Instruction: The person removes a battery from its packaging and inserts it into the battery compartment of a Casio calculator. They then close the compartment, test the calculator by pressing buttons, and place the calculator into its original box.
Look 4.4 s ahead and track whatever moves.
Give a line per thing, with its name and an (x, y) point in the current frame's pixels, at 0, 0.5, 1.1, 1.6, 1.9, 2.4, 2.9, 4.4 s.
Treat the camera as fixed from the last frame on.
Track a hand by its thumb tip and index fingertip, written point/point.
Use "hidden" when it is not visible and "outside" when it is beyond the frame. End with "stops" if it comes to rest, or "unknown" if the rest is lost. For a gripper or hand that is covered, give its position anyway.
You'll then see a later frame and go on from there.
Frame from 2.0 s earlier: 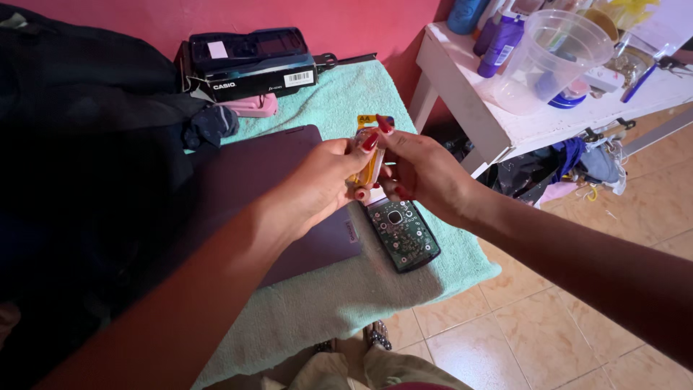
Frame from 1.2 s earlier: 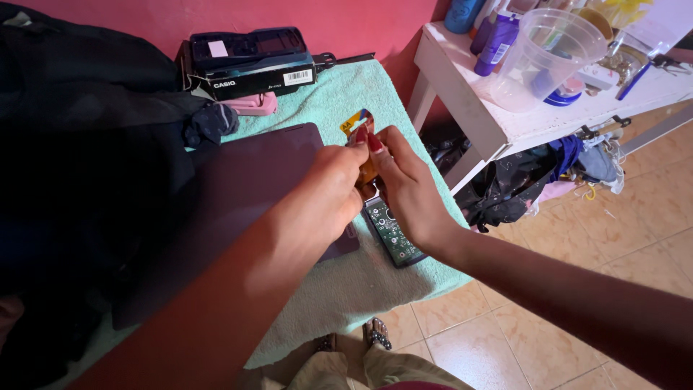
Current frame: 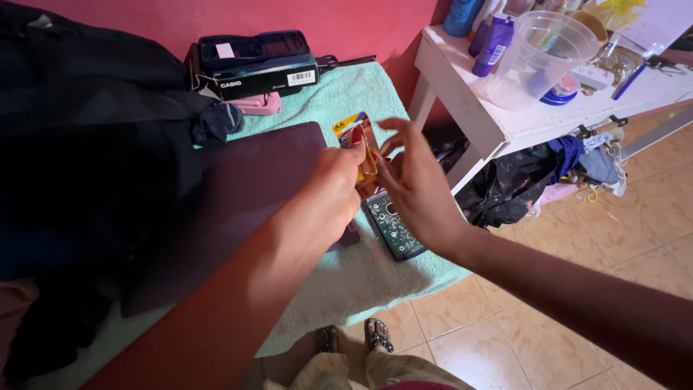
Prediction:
yellow battery blister pack: (360, 149) (362, 152) (358, 143) (358, 154) (342, 165) (316, 168) (316, 179) (276, 179)
AA battery: hidden hidden hidden hidden (348, 171) (325, 173) (321, 181) (328, 171)
left hand: (360, 140)/(373, 145) (352, 136)/(372, 143) (369, 131)/(381, 151) (338, 138)/(362, 145) (321, 140)/(346, 139) (315, 139)/(328, 150) (323, 149)/(323, 162) (276, 194)/(254, 157)
right hand: (375, 160)/(381, 130) (383, 166)/(369, 148) (371, 186)/(366, 159) (375, 189)/(352, 149) (368, 187)/(346, 146) (339, 181)/(315, 150) (329, 197)/(308, 163) (373, 128)/(314, 158)

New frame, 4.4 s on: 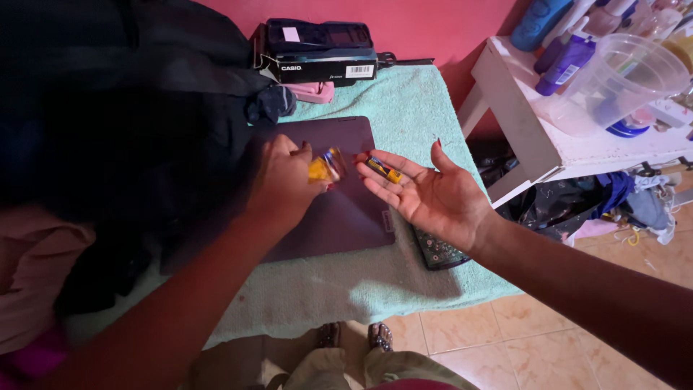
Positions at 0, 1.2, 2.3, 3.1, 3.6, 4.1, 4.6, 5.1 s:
AA battery: (384, 170) (475, 151) (488, 135) (506, 159) (518, 192) hidden hidden hidden
calculator with exposed green circuit board: (435, 238) (435, 238) (435, 238) (435, 238) (460, 213) (479, 215) (546, 177) (575, 182)
left hand: (325, 184)/(310, 144) (442, 164)/(446, 156) (485, 145)/(490, 97) (418, 162)/(407, 156) (431, 204)/(402, 159) (450, 202)/(441, 180) (497, 137)/(487, 136) (509, 122)/(506, 120)
right hand: (440, 134)/(373, 155) (477, 158)/(502, 121) (469, 160)/(496, 133) (510, 169)/(518, 129) (528, 194)/(519, 179) (527, 206)/(517, 196) (532, 154)/(502, 171) (548, 161)/(510, 174)

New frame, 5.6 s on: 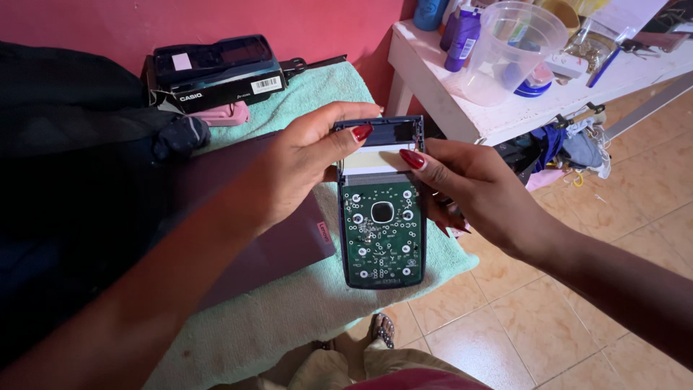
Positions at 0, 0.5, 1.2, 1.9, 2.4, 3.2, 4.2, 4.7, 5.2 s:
AA battery: hidden (429, 151) (401, 119) (403, 128) (398, 143) (394, 148) (395, 150) (392, 148) (379, 148)
calculator with exposed green circuit board: (381, 204) (357, 203) (373, 210) (382, 212) (375, 220) (364, 216) (361, 212) (357, 209) (349, 211)
left hand: (357, 131)/(383, 115) (339, 134)/(364, 142) (365, 144)/(383, 137) (377, 137)/(390, 138) (378, 140)/(392, 141) (388, 154)/(390, 143) (380, 148)/(387, 142) (380, 149)/(383, 142) (367, 144)/(369, 146)
right hand: (417, 156)/(401, 183) (448, 126)/(432, 114) (407, 108)/(381, 90) (408, 129)/(397, 76) (439, 119)/(384, 98) (434, 140)/(385, 148) (431, 150)/(385, 155) (429, 152)/(391, 154) (414, 141)/(375, 155)

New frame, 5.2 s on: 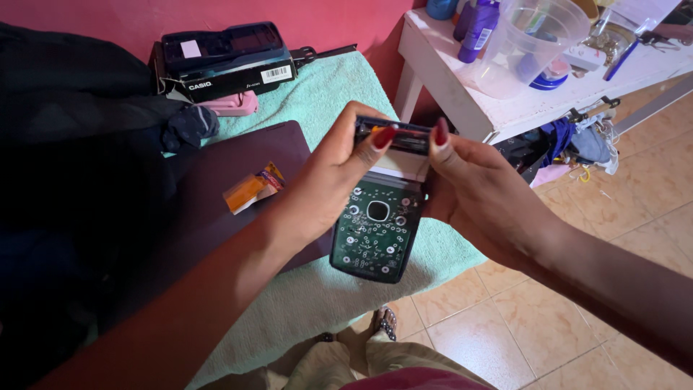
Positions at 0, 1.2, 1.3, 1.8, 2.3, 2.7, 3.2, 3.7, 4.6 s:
AA battery: (401, 139) (410, 133) (409, 134) (398, 137) (400, 136) (395, 131) (389, 134) (396, 138) (393, 122)
calculator with exposed green circuit board: (380, 203) (390, 218) (387, 218) (368, 213) (363, 209) (375, 205) (378, 207) (383, 208) (385, 202)
left hand: (390, 135)/(390, 136) (395, 141)/(409, 135) (397, 143)/(408, 134) (383, 141)/(397, 140) (385, 140)/(399, 136) (383, 142)/(397, 133) (382, 137)/(398, 133) (373, 126)/(401, 127) (368, 112)/(393, 123)
right hand: (438, 132)/(395, 146) (433, 134)/(416, 116) (431, 139)/(415, 119) (422, 148)/(396, 123) (432, 140)/(407, 113) (433, 142)/(402, 140) (420, 152)/(404, 137) (429, 167)/(416, 157) (414, 130)/(422, 125)

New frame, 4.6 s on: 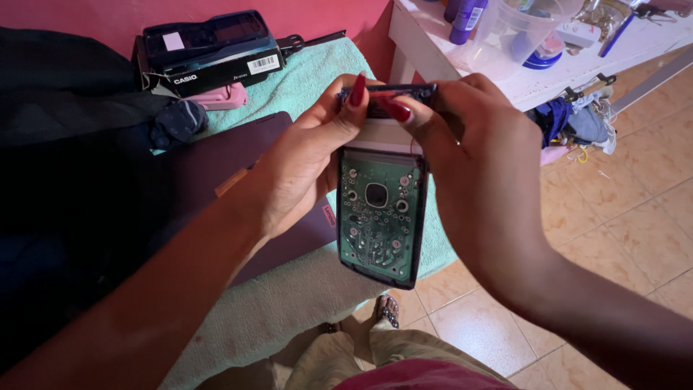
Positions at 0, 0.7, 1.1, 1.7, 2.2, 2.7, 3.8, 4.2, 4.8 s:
AA battery: (384, 104) (364, 119) (367, 128) (369, 133) (369, 132) (364, 116) (367, 119) (381, 120) (383, 119)
calculator with exposed green circuit board: (379, 187) (350, 190) (343, 194) (344, 192) (348, 198) (353, 196) (368, 204) (387, 201) (385, 192)
left hand: (359, 94)/(385, 106) (339, 114)/(363, 117) (357, 134)/(376, 123) (356, 109)/(370, 127) (353, 114)/(367, 127) (337, 99)/(365, 114) (343, 96)/(387, 87) (363, 124)/(367, 96) (361, 109)/(379, 99)
right hand: (406, 111)/(415, 106) (393, 134)/(369, 126) (401, 148)/(382, 158) (410, 153)/(388, 155) (407, 154)/(387, 149) (376, 147)/(357, 124) (380, 142)/(363, 128) (385, 134)/(388, 110) (388, 130)/(393, 108)

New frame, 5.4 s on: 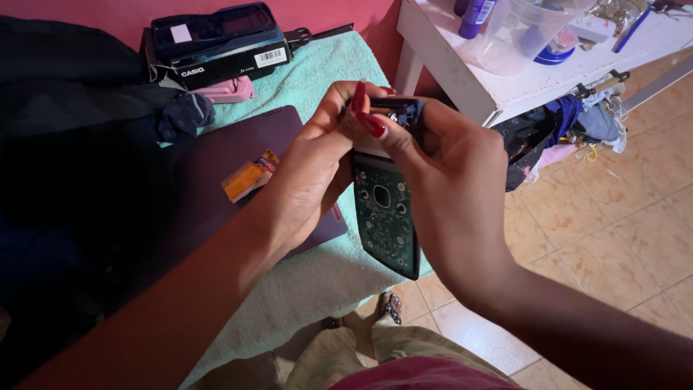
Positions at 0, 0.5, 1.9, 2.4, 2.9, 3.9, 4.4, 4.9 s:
AA battery: (381, 114) (381, 114) (383, 111) (387, 109) (396, 102) (396, 104) (392, 101) (406, 89)
calculator with exposed green circuit board: (384, 192) (384, 193) (383, 187) (393, 182) (397, 174) (399, 175) (390, 176) (400, 178)
left hand: (366, 111)/(377, 98) (365, 107)/(383, 101) (363, 100)/(385, 101) (356, 90)/(389, 88) (362, 94)/(384, 89) (367, 102)/(384, 92) (367, 108)/(381, 95) (392, 110)/(391, 51)
right hand: (374, 123)/(377, 114) (381, 128)/(372, 107) (388, 115)/(379, 118) (383, 113)/(398, 99) (388, 93)/(405, 79) (391, 110)/(399, 91) (412, 100)/(392, 103) (453, 82)/(411, 81)

